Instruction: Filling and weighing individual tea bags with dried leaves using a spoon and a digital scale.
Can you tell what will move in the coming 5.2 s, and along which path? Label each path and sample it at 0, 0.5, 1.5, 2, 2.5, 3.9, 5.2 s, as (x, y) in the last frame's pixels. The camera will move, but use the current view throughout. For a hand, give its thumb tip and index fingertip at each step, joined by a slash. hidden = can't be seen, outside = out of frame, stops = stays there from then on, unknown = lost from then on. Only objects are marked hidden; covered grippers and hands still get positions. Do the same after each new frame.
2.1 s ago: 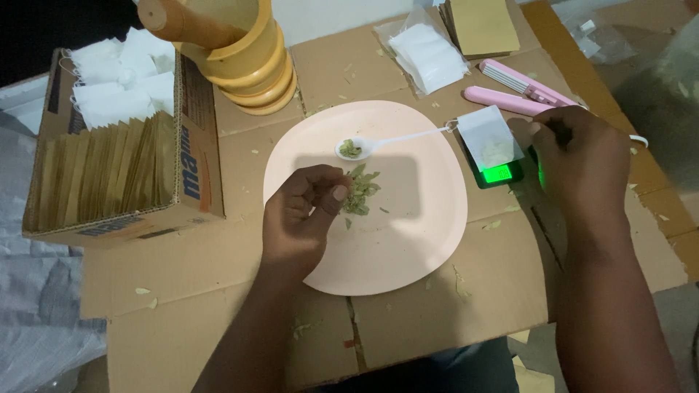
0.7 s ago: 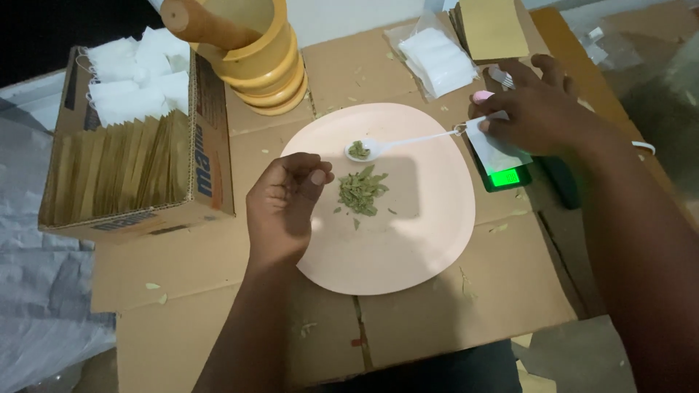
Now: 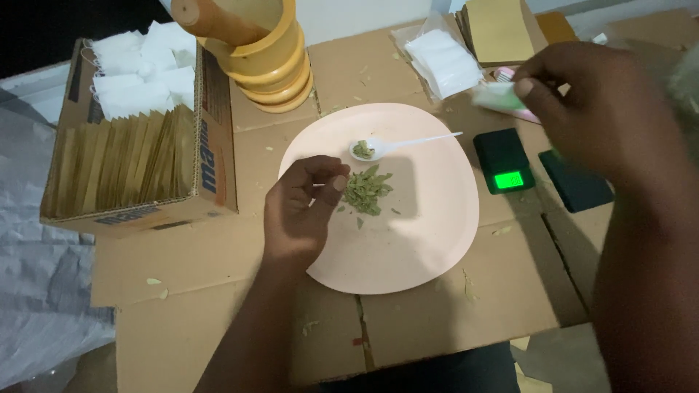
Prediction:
white drawstring tea bag: (499, 98) (350, 173) (334, 173) (329, 178) (341, 186) stops
white plastic spoon: (398, 144) (398, 144) (392, 146) (393, 147) (392, 151) (385, 154) (386, 156)
left hand: (339, 179)/(339, 167) (355, 183)/(338, 162) (315, 166)/(312, 164) (307, 167)/(312, 162) (321, 180)/(327, 175) (327, 181)/(334, 173) (327, 181)/(332, 173)
right hand: (524, 84)/(522, 81) (367, 149)/(356, 155) (404, 146)/(396, 133) (411, 148)/(403, 142) (413, 149)/(396, 141) (406, 149)/(392, 145) (407, 159)/(396, 147)

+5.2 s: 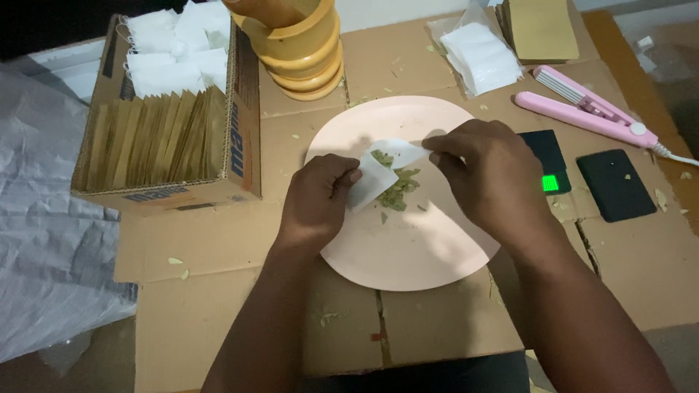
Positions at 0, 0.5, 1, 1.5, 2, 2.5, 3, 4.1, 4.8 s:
white drawstring tea bag: (371, 180) (351, 154) (368, 153) (386, 155) (390, 158) (387, 159) (483, 114) (417, 179) (390, 167)
white plastic spoon: (416, 151) (424, 140) (428, 142) (432, 143) stops
left hand: (354, 173)/(358, 165) (331, 153)/(337, 141) (344, 159)/(349, 149) (360, 163)/(358, 136) (366, 167)/(374, 157) (367, 165)/(372, 164) (370, 171)/(375, 153) (406, 191)/(392, 165) (373, 174)/(373, 170)
right hand: (439, 154)/(428, 142) (446, 145)/(440, 135) (384, 165)/(387, 144) (408, 147)/(405, 145) (418, 141)/(409, 136) (411, 151)/(403, 147) (510, 101)/(505, 93) (445, 171)/(439, 160) (575, 192)/(571, 155)

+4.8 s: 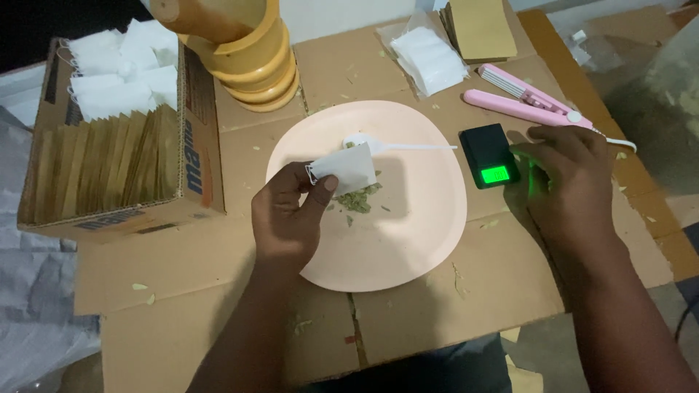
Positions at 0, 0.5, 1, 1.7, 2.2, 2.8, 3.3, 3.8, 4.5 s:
white drawstring tea bag: (346, 170) (346, 170) (346, 170) (347, 170) (347, 170) (347, 170) (350, 171) (354, 176) (516, 101)
left hand: (330, 179)/(331, 174) (330, 179)/(332, 173) (330, 179)/(333, 173) (333, 179)/(333, 171) (332, 178)/(333, 171) (333, 178)/(333, 176) (334, 180)/(337, 172) (342, 183)/(341, 180) (349, 190)/(346, 168)
right hand: (523, 179)/(514, 145) (501, 188)/(493, 144) (500, 189)/(493, 146) (506, 184)/(493, 145) (540, 166)/(525, 156) (531, 175)/(518, 159) (539, 168)/(527, 153) (390, 187)/(382, 158) (533, 112)/(533, 101)

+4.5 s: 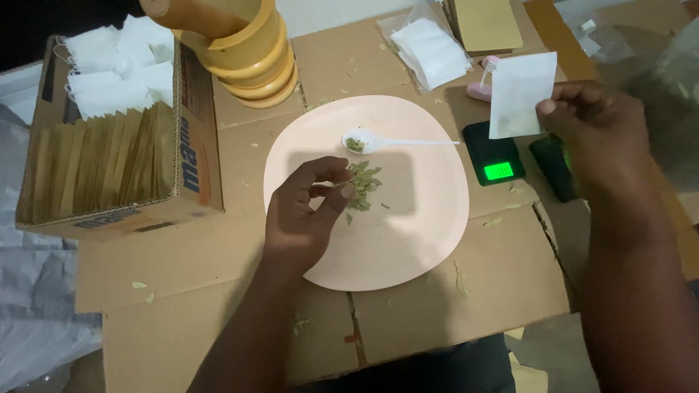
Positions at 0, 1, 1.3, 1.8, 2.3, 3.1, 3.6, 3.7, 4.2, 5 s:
white drawstring tea bag: (521, 95) (491, 132) stops
right hand: (539, 106)/(539, 95) (538, 121)/(535, 108) (568, 110)/(560, 100) (567, 108)/(559, 102) (563, 107)/(558, 101) (564, 110)/(558, 102) (563, 110)/(557, 104) (557, 111)/(551, 103) (511, 94)/(516, 88) (505, 95)/(502, 94)

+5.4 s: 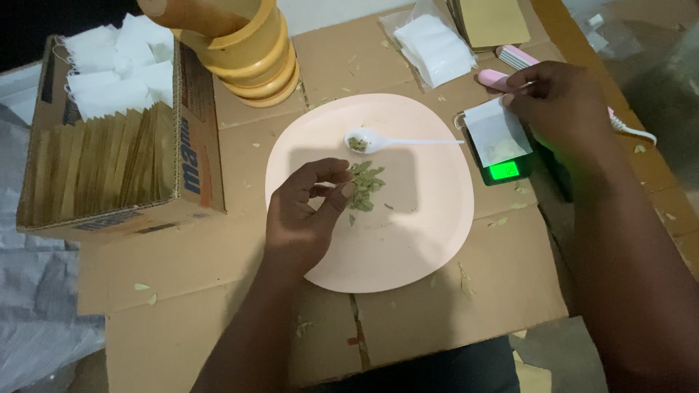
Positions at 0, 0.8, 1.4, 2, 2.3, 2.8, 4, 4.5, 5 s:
white drawstring tea bag: (497, 131) (320, 166) (317, 164) (320, 168) stops
white plastic spoon: (395, 142) (395, 142) (389, 141) (388, 140) (390, 137) (393, 138) (392, 141) (389, 152) (391, 156)
left hand: (347, 187)/(345, 169) (327, 179)/(313, 162) (297, 166)/(300, 173) (297, 165)/(301, 180) (299, 165)/(300, 183) stops
right hand: (511, 97)/(508, 91) (346, 147)/(340, 130) (405, 147)/(399, 134) (412, 143)/(402, 133) (413, 138)/(403, 129) (416, 141)/(407, 132) (418, 143)/(405, 138) (412, 150)/(398, 146) (418, 153)/(404, 150)

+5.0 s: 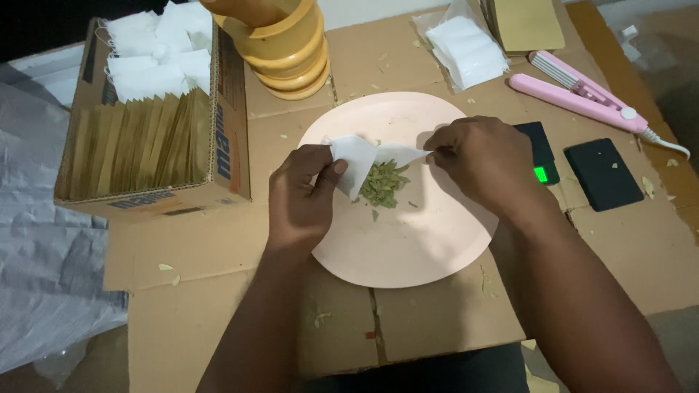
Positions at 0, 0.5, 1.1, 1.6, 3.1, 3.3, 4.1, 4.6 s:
white drawstring tea bag: (353, 164) (353, 164) (356, 167) (364, 173) (367, 151) (368, 150) (375, 165) (369, 162)
white plastic spoon: (419, 154) (419, 157) (421, 144) (414, 130) hidden hidden (381, 137) (381, 137)
left hand: (334, 158)/(335, 173) (331, 159)/(335, 172) (332, 160)/(336, 177) (346, 169)/(325, 190) (349, 153)/(350, 120) (349, 155)/(355, 128) (359, 172)/(362, 163) (351, 169)/(352, 166)
right hand: (448, 152)/(433, 149) (443, 158)/(433, 151) (449, 141)/(440, 133) (431, 131)/(427, 118) (386, 150)/(382, 137) (392, 149)/(383, 141) (399, 147)/(385, 149) (456, 138)/(436, 127)

